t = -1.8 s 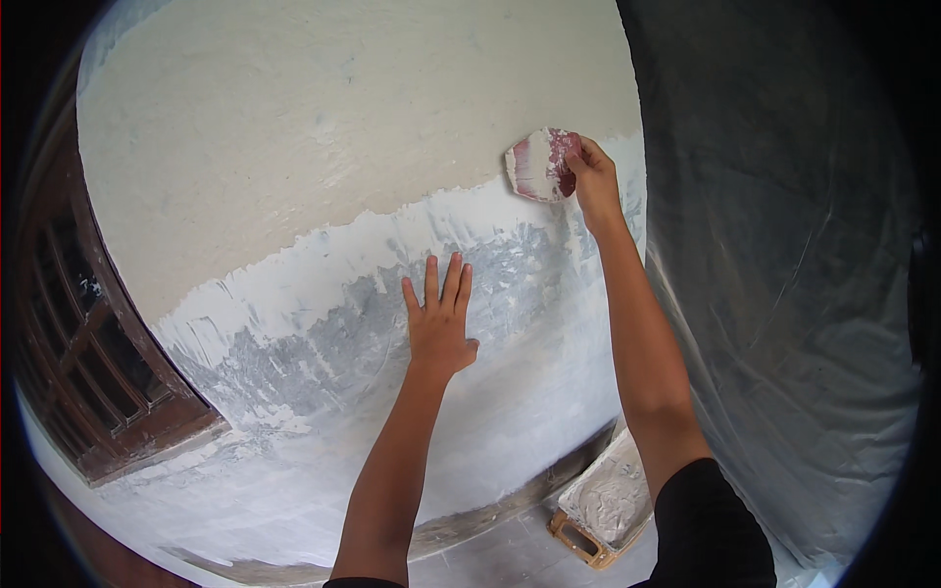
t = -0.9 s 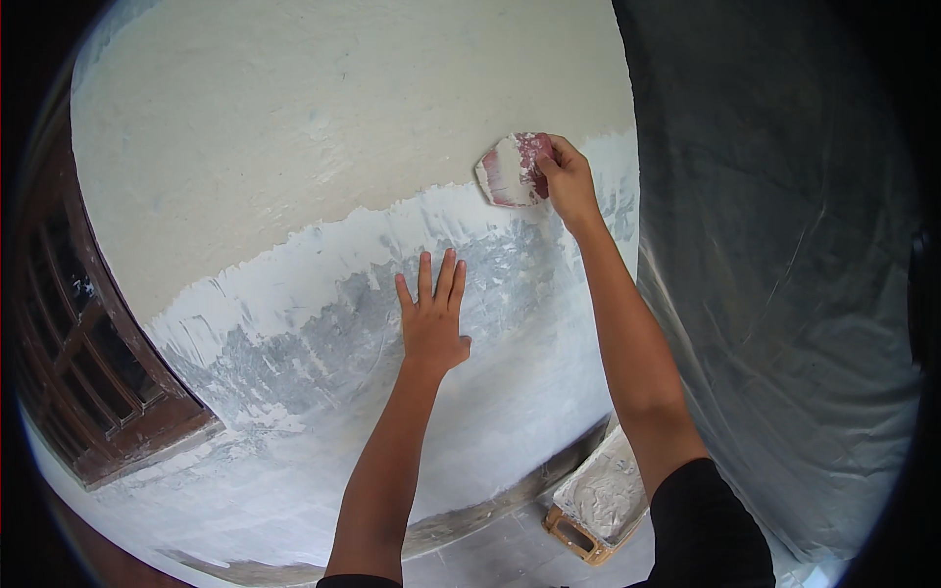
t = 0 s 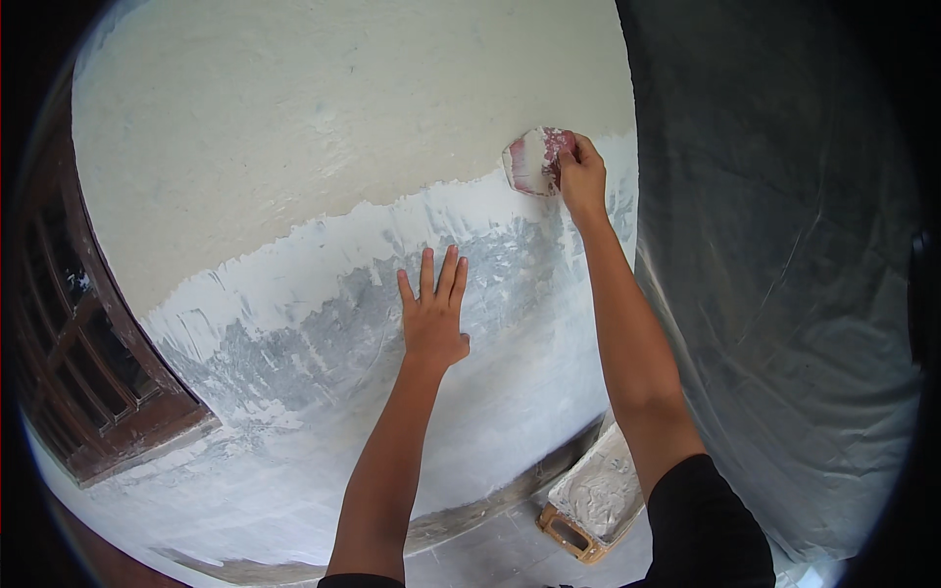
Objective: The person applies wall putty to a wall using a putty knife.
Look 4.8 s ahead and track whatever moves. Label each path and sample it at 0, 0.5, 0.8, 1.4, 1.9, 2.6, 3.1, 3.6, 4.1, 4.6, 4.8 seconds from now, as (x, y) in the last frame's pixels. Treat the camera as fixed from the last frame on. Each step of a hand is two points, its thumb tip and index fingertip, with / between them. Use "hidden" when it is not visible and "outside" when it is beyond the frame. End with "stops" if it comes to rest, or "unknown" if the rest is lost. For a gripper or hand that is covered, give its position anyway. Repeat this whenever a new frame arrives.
red plastic putty scraper: (537, 162) (514, 165) (513, 163) (507, 164) (542, 164) (538, 166) (535, 162) (526, 168) (521, 164) (483, 175) (445, 186)
right hand: (556, 149)/(551, 136) (544, 150)/(540, 139) (540, 150)/(534, 138) (533, 153)/(528, 141) (563, 152)/(560, 142) (562, 155)/(561, 143) (557, 151)/(553, 140) (552, 156)/(546, 147) (543, 152)/(536, 139) (507, 161)/(503, 150) (473, 170)/(470, 157)

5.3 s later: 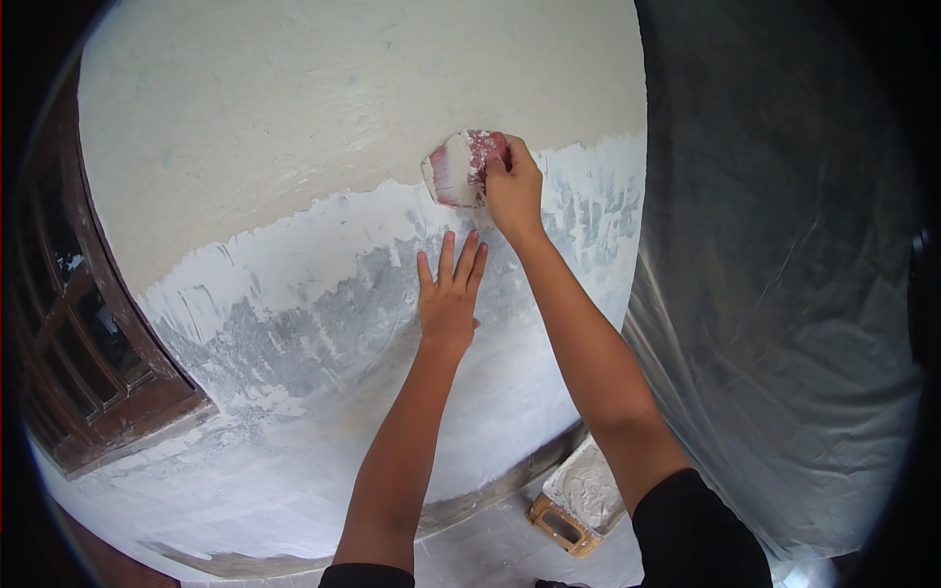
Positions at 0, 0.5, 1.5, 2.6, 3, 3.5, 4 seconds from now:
red plastic putty scraper: (463, 169) (452, 177) (567, 166) (550, 190) (535, 185) (540, 183) (554, 247)
right hand: (500, 156)/(498, 142) (488, 166)/(485, 150) (591, 164)/(589, 156) (568, 209)/(569, 188) (560, 184)/(550, 173) (565, 186)/(556, 174) (582, 248)/(575, 237)

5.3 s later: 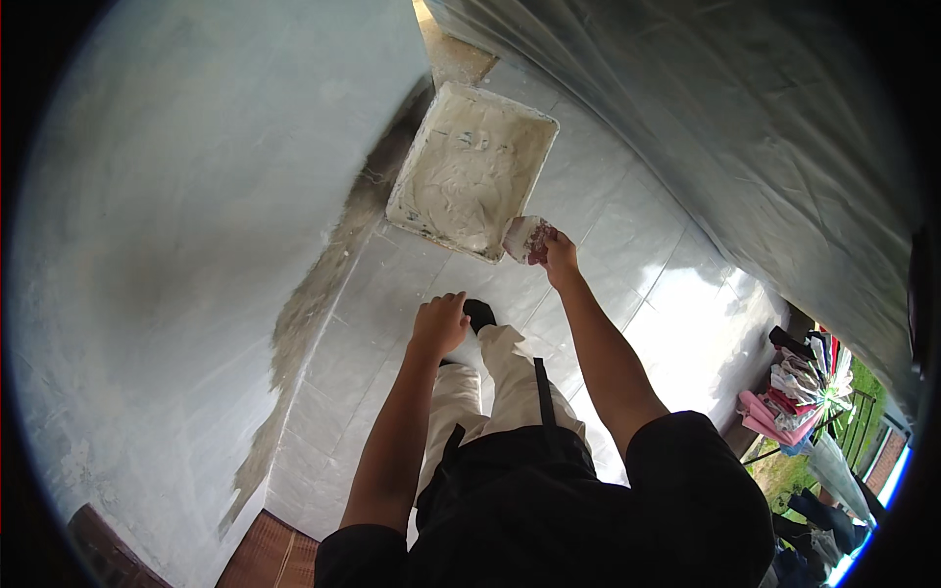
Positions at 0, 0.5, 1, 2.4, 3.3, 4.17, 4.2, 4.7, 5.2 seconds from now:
red plastic putty scraper: (528, 240) (556, 248) (519, 235) (501, 184) (501, 190) (497, 134) (492, 123) outside hidden
left hand: (465, 318)/(461, 295) (476, 327)/(472, 302) (482, 327)/(477, 307) (472, 317)/(466, 295) (471, 330)/(464, 308) (445, 289)/(435, 260) (439, 280)/(428, 249) (278, 170)/(244, 112) unknown
right hand: (543, 234)/(539, 227) (570, 243)/(564, 241) (536, 265)/(517, 255) (503, 168)/(499, 162) (506, 170)/(502, 165) (523, 114)/(505, 109) (522, 105)/(502, 100) outside unknown

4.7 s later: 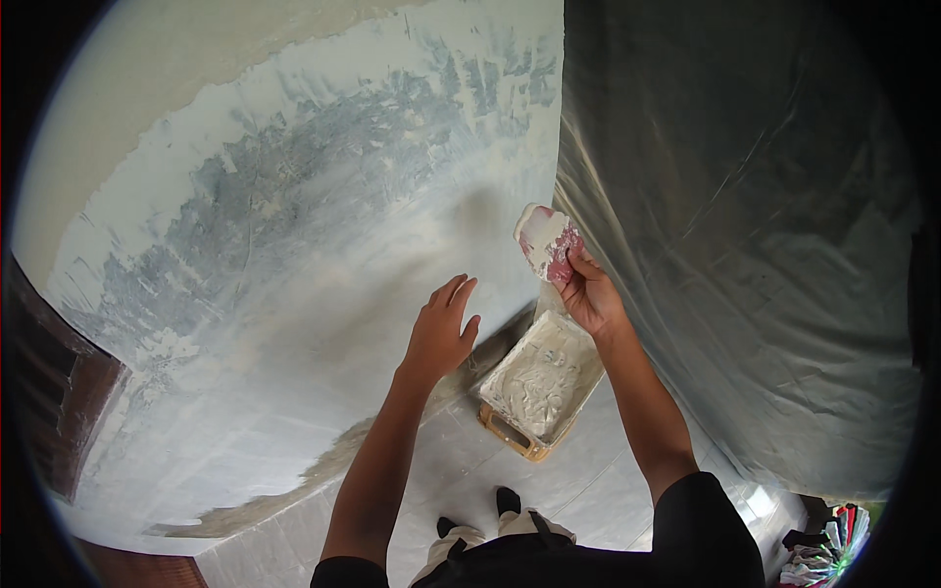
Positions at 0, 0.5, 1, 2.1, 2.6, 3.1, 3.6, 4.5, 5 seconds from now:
red plastic putty scraper: (548, 243) (489, 98) (413, 46) (437, 50) (434, 43) (462, 32) (487, 26) (449, 29) (445, 35)
left hand: (472, 322)/(471, 284) (381, 200)/(387, 147) (369, 161)/(370, 109) (376, 172)/(378, 119) unknown
right hand: (573, 249)/(559, 235) (513, 116)/(507, 92) (434, 88)/(401, 55) (460, 88)/(457, 59) (468, 28)/(459, 18) (487, 20)/(482, 11) (510, 18)/(503, 7) (456, 76)/(435, 38) (441, 88)/(424, 48)

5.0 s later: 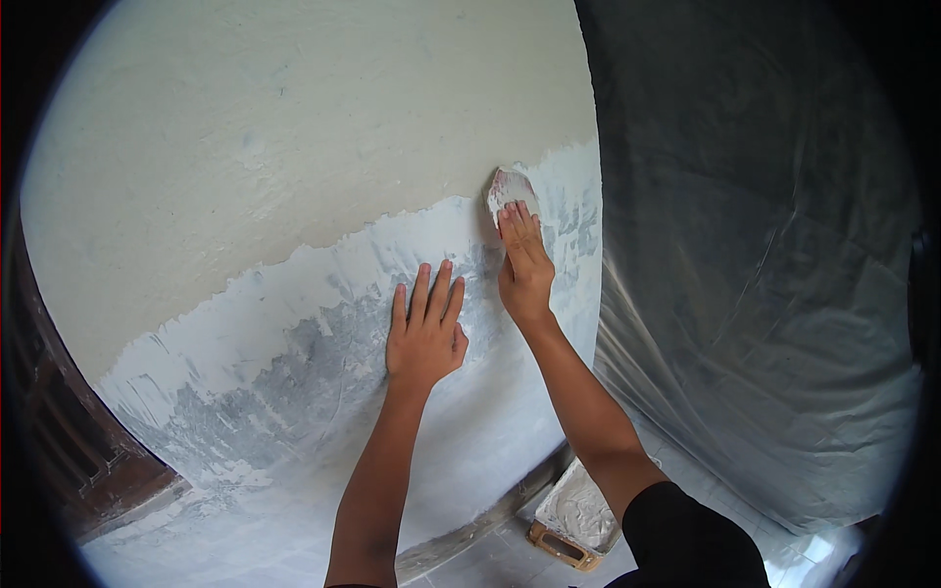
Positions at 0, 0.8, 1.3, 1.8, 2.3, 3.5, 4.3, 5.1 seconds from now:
red plastic putty scraper: (512, 198) (547, 208) (539, 187) (537, 179) (511, 198) (517, 205) (538, 185) (570, 184)
right hand: (508, 250)/(497, 215) (567, 213)/(568, 192) (560, 178)/(552, 169) (557, 209)/(558, 190) (513, 239)/(507, 226) (546, 198)/(542, 190) (561, 175)/(558, 168) (587, 180)/(585, 175)

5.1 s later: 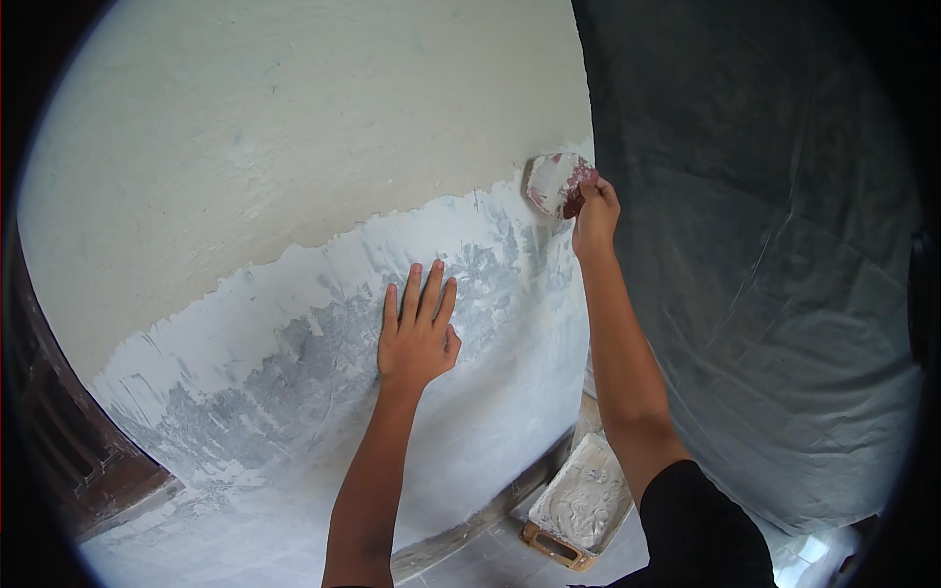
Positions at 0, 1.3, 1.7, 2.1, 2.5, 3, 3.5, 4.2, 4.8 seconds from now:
red plastic putty scraper: (560, 184) (522, 195) (532, 214) (528, 206) (522, 208) (527, 205) (552, 214) (591, 375) (619, 530)
right hand: (578, 180)/(576, 175) (546, 199)/(534, 187) (555, 217)/(543, 205) (553, 209)/(542, 200) (546, 209)/(534, 202) (551, 205)/(540, 200) (571, 219)/(558, 208) (612, 368)/(603, 364) (628, 525)/(627, 526)

